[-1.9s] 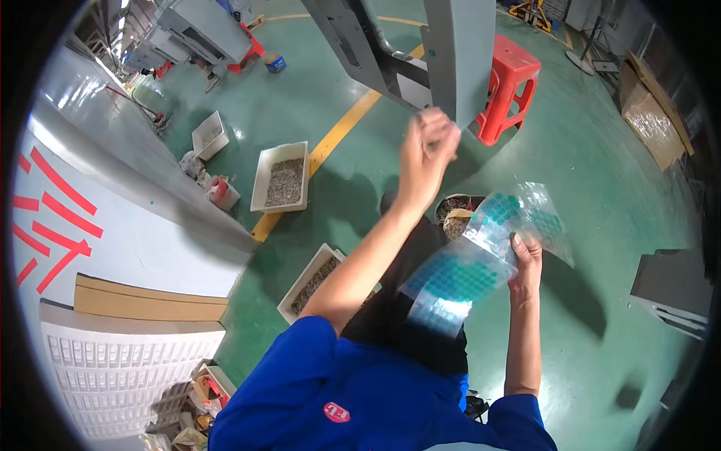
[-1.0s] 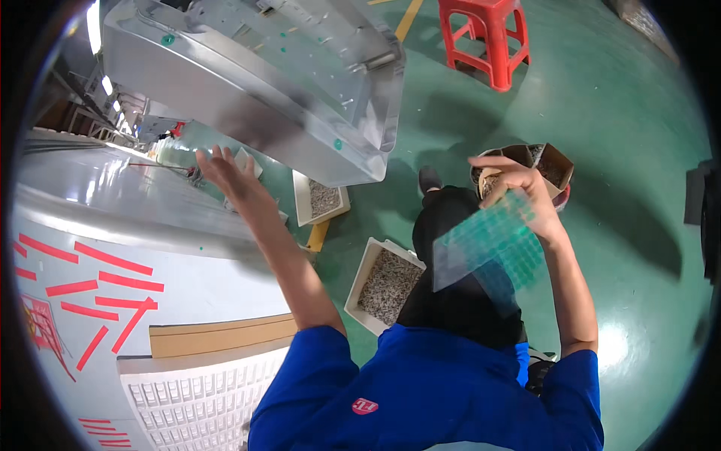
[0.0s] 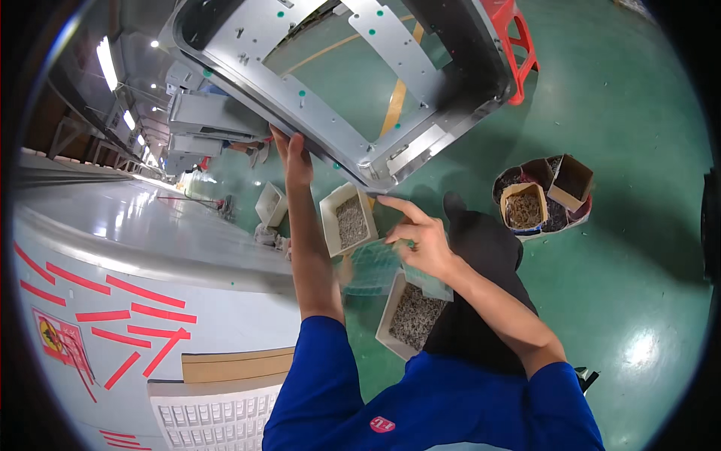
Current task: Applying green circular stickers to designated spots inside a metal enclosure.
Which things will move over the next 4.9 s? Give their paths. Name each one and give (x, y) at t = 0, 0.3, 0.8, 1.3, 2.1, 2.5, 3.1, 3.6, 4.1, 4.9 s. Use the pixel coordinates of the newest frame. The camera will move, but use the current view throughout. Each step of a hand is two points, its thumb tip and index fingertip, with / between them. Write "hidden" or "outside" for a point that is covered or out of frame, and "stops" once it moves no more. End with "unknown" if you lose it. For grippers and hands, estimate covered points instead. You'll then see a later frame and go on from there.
clear sheets of green dot stickers: (383, 271) (384, 266) (396, 258) (396, 240) (375, 255) (381, 251) (391, 245) (387, 248) (387, 239) (387, 235)
gray metal enclosure: (344, 73) (343, 83) (331, 47) (338, 36) (431, 31) (549, 5) stops
left hand: (296, 136)/(277, 112) (294, 136)/(277, 112) (305, 130)/(273, 114) (335, 113)/(287, 96) (524, 121)/(386, 93) (521, 141)/(456, 112) (481, 140)/(481, 131) (505, 147)/(515, 135) (520, 143)/(530, 143) (562, 169)/(557, 166)

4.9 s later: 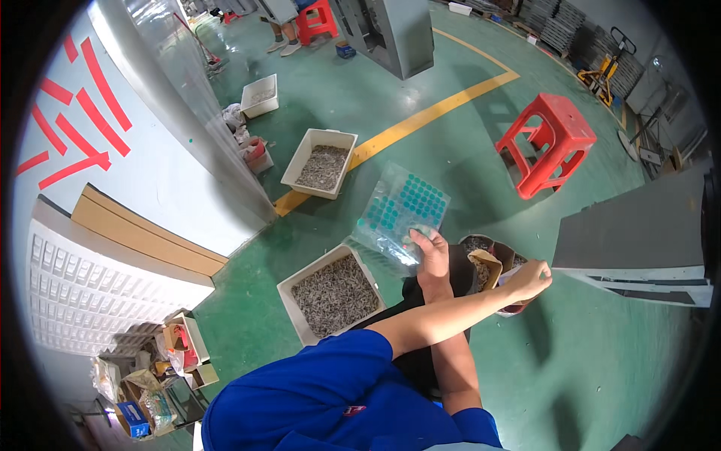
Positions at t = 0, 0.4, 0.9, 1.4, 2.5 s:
clear sheets of green dot stickers: (400, 218) (406, 213) (406, 191) (440, 207) (426, 207)
gray metal enclosure: (389, 34) (389, 34) (389, 34) (389, 34) (430, 18)
left hand: (549, 278)/(545, 273) (549, 260)/(551, 257) (513, 149)/(519, 146) (475, 60)/(479, 51) (376, 49)/(331, 11)
right hand: (413, 234)/(414, 230) (418, 230)/(418, 224) (429, 224)/(429, 221) (437, 221)/(438, 222) (442, 218)/(440, 219)

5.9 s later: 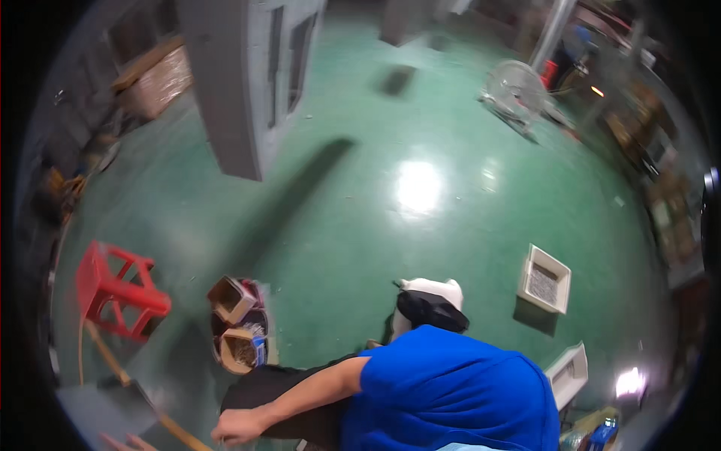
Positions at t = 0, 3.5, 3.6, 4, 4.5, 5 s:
right hand: (231, 442)/(223, 437) outside outside outside outside outside

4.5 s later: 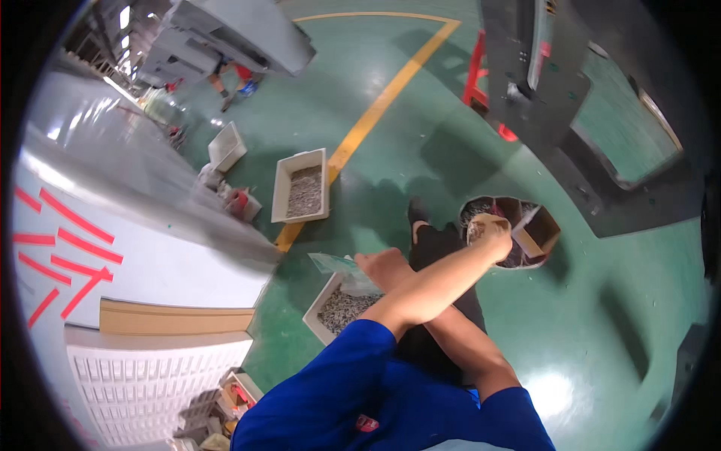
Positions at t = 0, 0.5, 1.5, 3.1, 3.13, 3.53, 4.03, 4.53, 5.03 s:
clear sheets of green dot stickers: (344, 273) (340, 283) (348, 288) (401, 192) (398, 201) (377, 207) (376, 224) (386, 228) (393, 248)
left hand: (485, 250)/(487, 241) (495, 261)/(497, 256) (501, 261)/(504, 258) (415, 220)/(424, 209) (384, 212)/(393, 202) (346, 221)/(338, 195) (348, 227)/(353, 219) (346, 240)/(350, 231) (368, 254)/(368, 241)
right hand: (354, 273)/(351, 270) (361, 275)/(359, 273) (369, 276)/(368, 275) (402, 220)/(402, 205) (397, 219)/(397, 202) (383, 226)/(386, 217) (385, 242)/(384, 222) (399, 250)/(398, 229) (387, 254)/(392, 233)

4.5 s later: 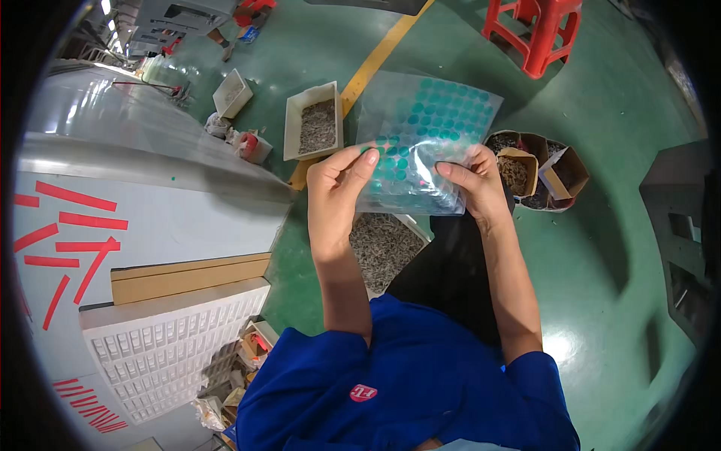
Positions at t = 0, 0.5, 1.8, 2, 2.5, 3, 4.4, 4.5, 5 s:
clear sheets of green dot stickers: (422, 144) (434, 164) (455, 215) (448, 216) (440, 204) (441, 200) (466, 93) (465, 111) (503, 173)
gray metal enclosure: (372, 6) (372, 6) (372, 6) (372, 6) (372, 6) (372, 6) outside outside hidden
single green circular sticker: hidden (408, 158) (432, 172) (433, 170) (437, 167) (440, 163) (621, 10) hidden hidden
left hand: (377, 154)/(380, 146) (403, 171)/(402, 157) (421, 181)/(422, 166) (421, 179)/(423, 164) (428, 176)/(429, 162) (428, 174)/(428, 162) (460, 62)/(449, 20) (464, 76)/(455, 34) (473, 161)/(464, 107)
right hand: (436, 171)/(435, 148) (427, 169)/(435, 143) (440, 179)/(454, 164) (440, 178)/(456, 161) (444, 174)/(459, 159) (449, 174)/(461, 153) unknown

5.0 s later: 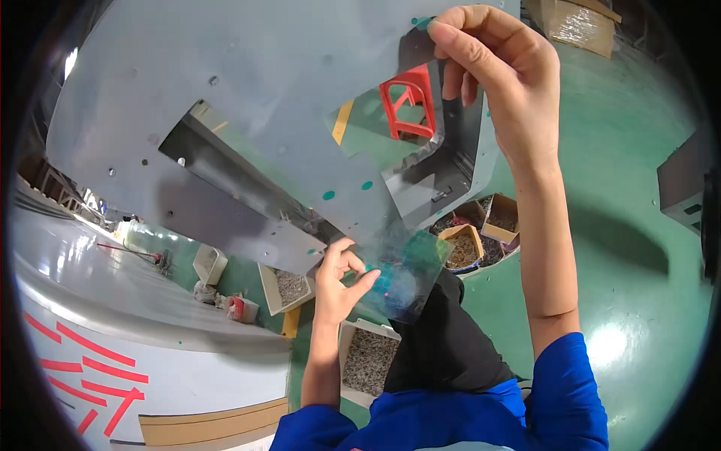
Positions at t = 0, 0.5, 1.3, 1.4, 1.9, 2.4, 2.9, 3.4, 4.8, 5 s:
clear sheets of green dot stickers: (403, 271) (390, 282) (402, 280) (403, 280) (401, 278) (382, 244) (387, 297) (383, 327) (413, 340) hidden
gray metal enclosure: (282, 130) (270, 135) (296, 116) (297, 115) (311, 111) (378, 77) (420, 74) (450, 97) (433, 97) (438, 107)
single green circular sticker: (424, 24) (403, 28) (441, 21) (444, 21) (464, 24) (464, 24) hidden hidden hidden hidden
left hand: (378, 274)/(355, 241) (369, 285)/(346, 254) (380, 284)/(357, 249) (380, 284)/(357, 248) (380, 279)/(358, 244) (362, 241)/(362, 201) (390, 251)/(405, 230) (404, 264)/(383, 212) (406, 245)/(386, 214) (397, 254)/(377, 226)
right hand: (439, 24)/(441, 36) (424, 29)/(425, 39) (465, 20)/(462, 31) (468, 20)/(467, 31) (520, 8)/(531, 22) (549, 69)/(527, 66) (527, 156)/(539, 133) (393, 258)/(446, 176) (380, 245)/(435, 170) (372, 259)/(419, 183)

